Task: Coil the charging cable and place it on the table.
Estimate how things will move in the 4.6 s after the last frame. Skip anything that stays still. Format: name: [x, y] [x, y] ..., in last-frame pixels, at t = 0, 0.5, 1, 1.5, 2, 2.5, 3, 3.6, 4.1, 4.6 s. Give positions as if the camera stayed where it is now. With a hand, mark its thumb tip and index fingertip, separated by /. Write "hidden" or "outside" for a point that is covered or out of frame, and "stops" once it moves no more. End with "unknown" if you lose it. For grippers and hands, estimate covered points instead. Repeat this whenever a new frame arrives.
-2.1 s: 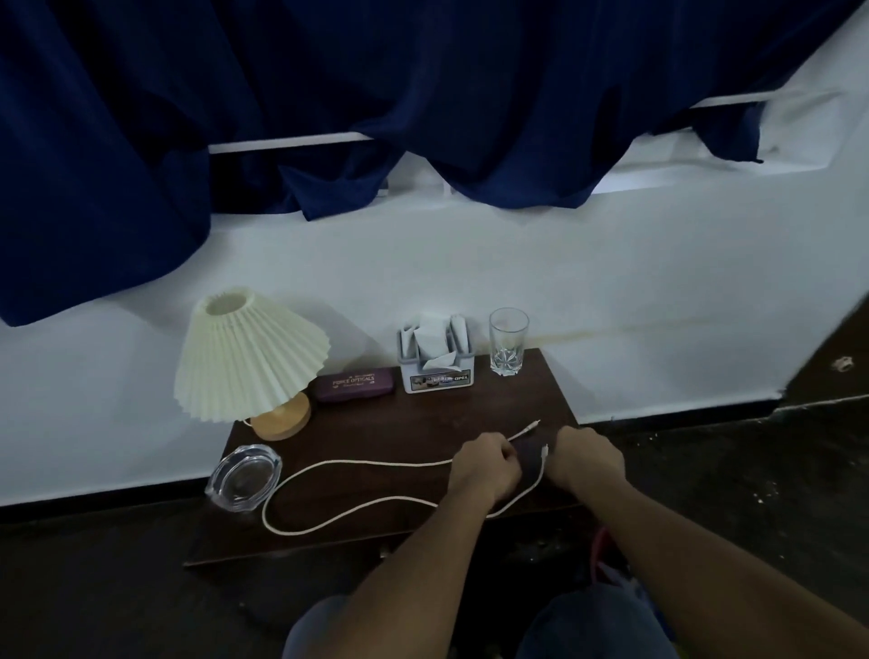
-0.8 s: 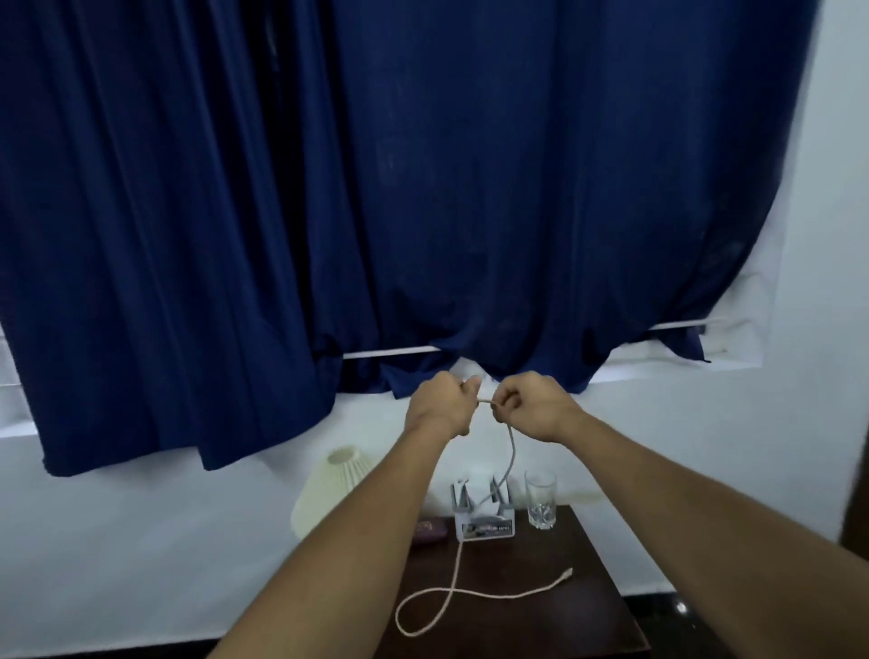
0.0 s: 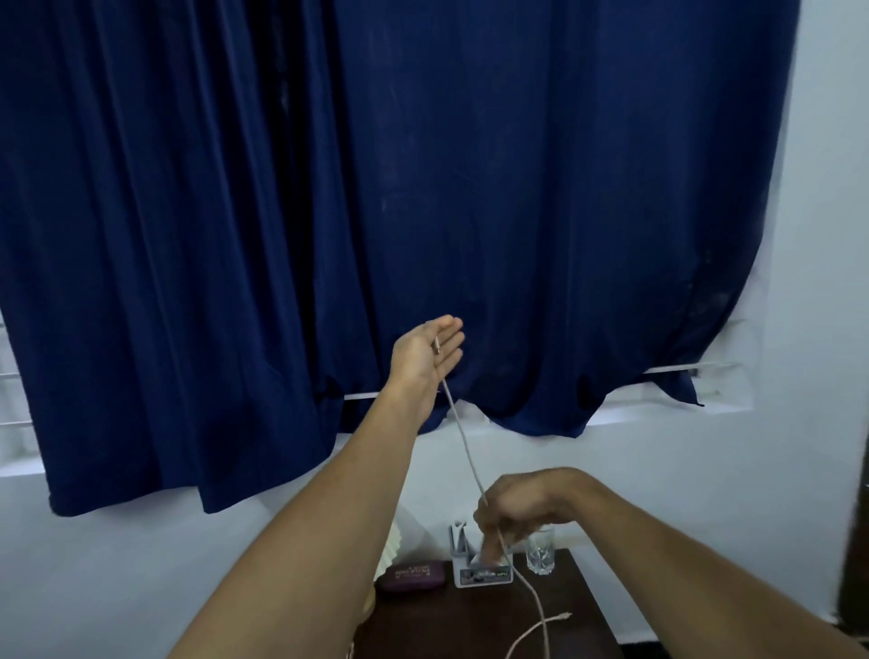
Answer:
white charging cable: [481, 489] [544, 424] [508, 434] [472, 386] [445, 400] [464, 391] [432, 360] [451, 400] [448, 412] [464, 402]
left hand: [438, 328]/[455, 324] [461, 383]/[487, 396] [455, 348]/[458, 369] [424, 297]/[448, 300] [443, 365]/[468, 374] [457, 359]/[448, 366] [404, 301]/[422, 313] [443, 373]/[448, 379] [448, 371]/[443, 386] [457, 351]/[441, 372]
right hand: [481, 519]/[489, 539] [478, 386]/[485, 399] [466, 351]/[483, 374] [504, 488]/[508, 493] [445, 372]/[463, 390] [469, 366]/[477, 373] [485, 464]/[510, 482] [437, 374]/[456, 370] [471, 391]/[478, 401] [453, 377]/[455, 384]

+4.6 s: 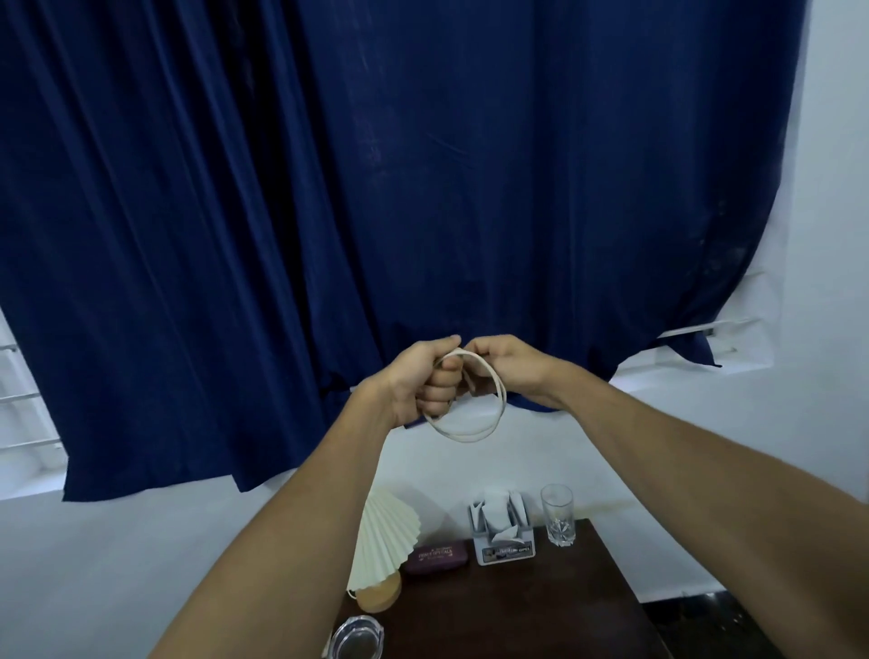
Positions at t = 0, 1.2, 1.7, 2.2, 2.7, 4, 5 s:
white charging cable: [468, 395] [452, 402] [451, 413] [468, 412] [473, 397] [463, 430] [473, 513]
left hand: [458, 341]/[442, 367] [437, 341]/[445, 370] [426, 349]/[428, 382] [480, 357]/[457, 397] [476, 341]/[462, 373] [450, 370]/[441, 403] [457, 487]/[458, 477]
right hand: [455, 369]/[458, 376] [460, 384]/[461, 397] [455, 374]/[471, 375] [488, 364]/[474, 372] [475, 371]/[460, 385] [462, 406]/[469, 388] [478, 483]/[476, 496]

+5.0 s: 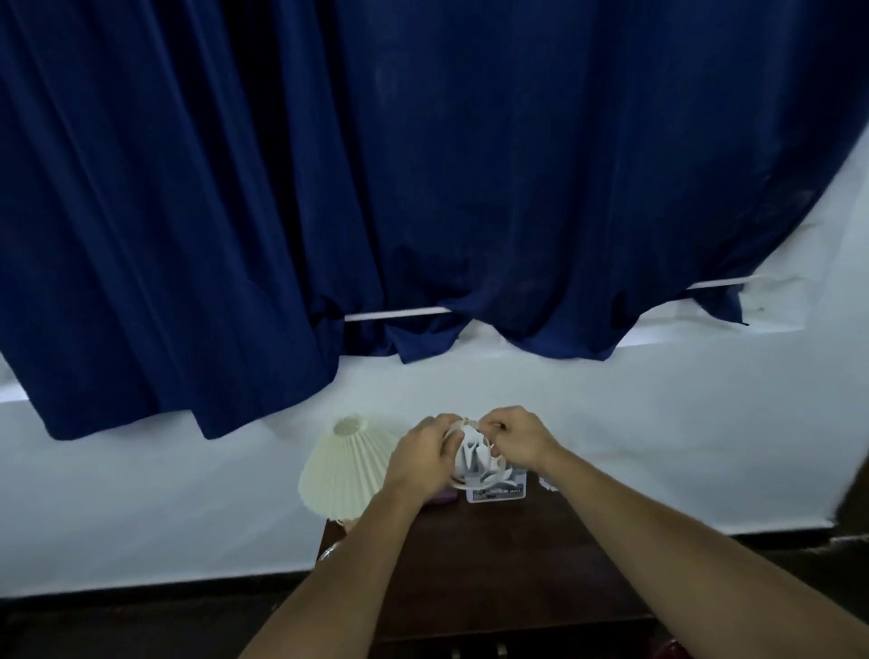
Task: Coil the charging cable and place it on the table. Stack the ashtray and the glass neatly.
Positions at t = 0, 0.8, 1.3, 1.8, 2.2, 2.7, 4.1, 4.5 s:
white charging cable: [475, 458] [442, 546] [441, 538] [438, 531] [430, 529] [441, 525] stops
clear glass ashtray: [330, 552] [330, 552] [330, 552] [330, 552] [330, 552] [346, 569] [448, 528] [557, 522]
left hand: [460, 430]/[461, 420] [430, 524]/[420, 527] [431, 521]/[418, 523] [420, 522]/[408, 514] [408, 512]/[404, 516] [335, 555]/[332, 554] [425, 529]/[420, 530] [532, 515]/[528, 517]
right hand: [483, 427]/[479, 440] [443, 512]/[444, 509] [445, 527]/[451, 517] [442, 510]/[448, 504] [428, 501]/[433, 504] [386, 547]/[387, 559] [472, 525]/[475, 527] [583, 524]/[582, 528]

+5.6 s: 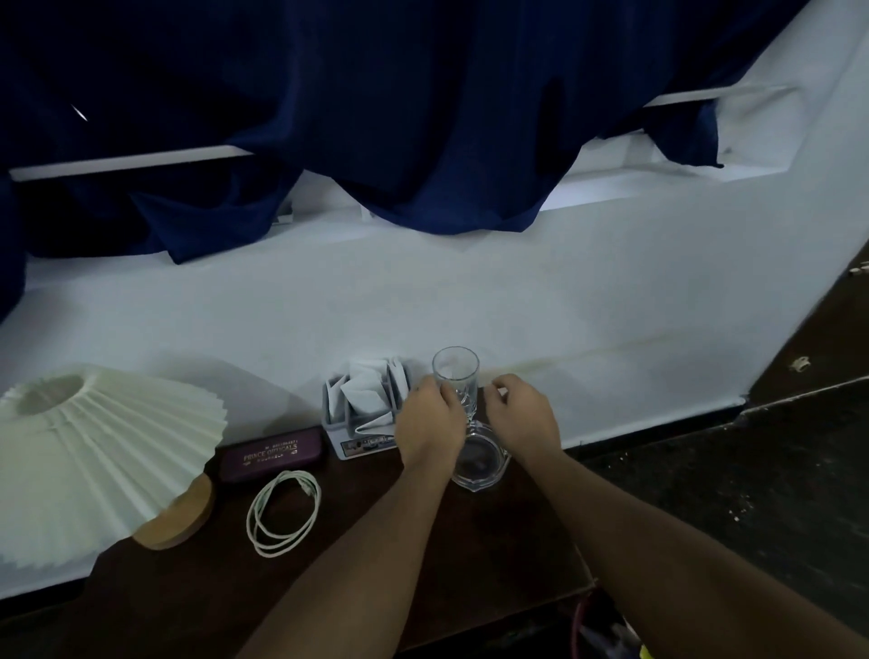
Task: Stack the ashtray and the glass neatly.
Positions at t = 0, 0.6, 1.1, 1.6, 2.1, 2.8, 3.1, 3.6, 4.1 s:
clear glass ashtray: [478, 458] [478, 458] [478, 458] [478, 458] [478, 458] [478, 458] [478, 458] [469, 435] [465, 418]
clear drinking glass: [458, 379] [459, 379] [465, 370] [474, 410] [476, 426] [475, 430] [475, 430] [470, 407] [465, 390]
left hand: [445, 379]/[442, 391] [435, 365]/[443, 380] [439, 352]/[445, 373] [447, 389]/[452, 415] [449, 404]/[454, 431] [433, 414]/[445, 438] [446, 472]/[451, 476] [446, 437]/[450, 454] [446, 419]/[448, 438]
right hand: [491, 384]/[492, 389] [480, 359]/[473, 383] [494, 348]/[490, 375] [504, 385]/[501, 415] [505, 401]/[504, 434] [515, 397]/[507, 429] [521, 444]/[514, 459] [501, 427]/[496, 451] [491, 413]/[484, 438]

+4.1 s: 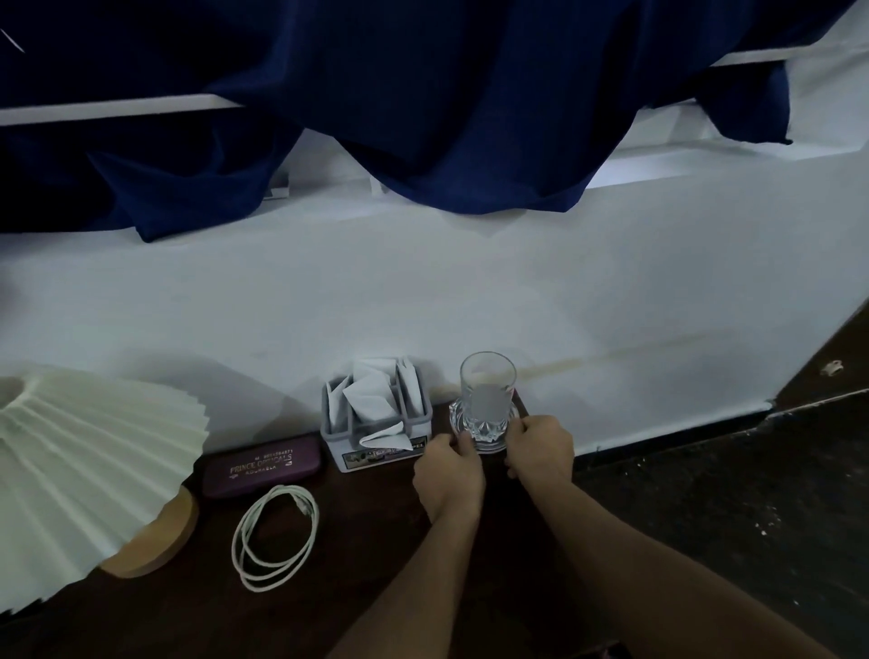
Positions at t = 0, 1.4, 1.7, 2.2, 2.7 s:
folded white paper napkin: [387, 438] [366, 414] [367, 418] [384, 419] [384, 419]
left hand: [464, 429]/[465, 450] [327, 432]/[329, 424] [319, 433]/[309, 418] [324, 429]/[331, 431] [319, 435]/[331, 444]
right hand: [514, 422]/[506, 450] [388, 396]/[385, 402] [391, 401]/[393, 372] [426, 404]/[422, 431] [427, 411]/[425, 443]

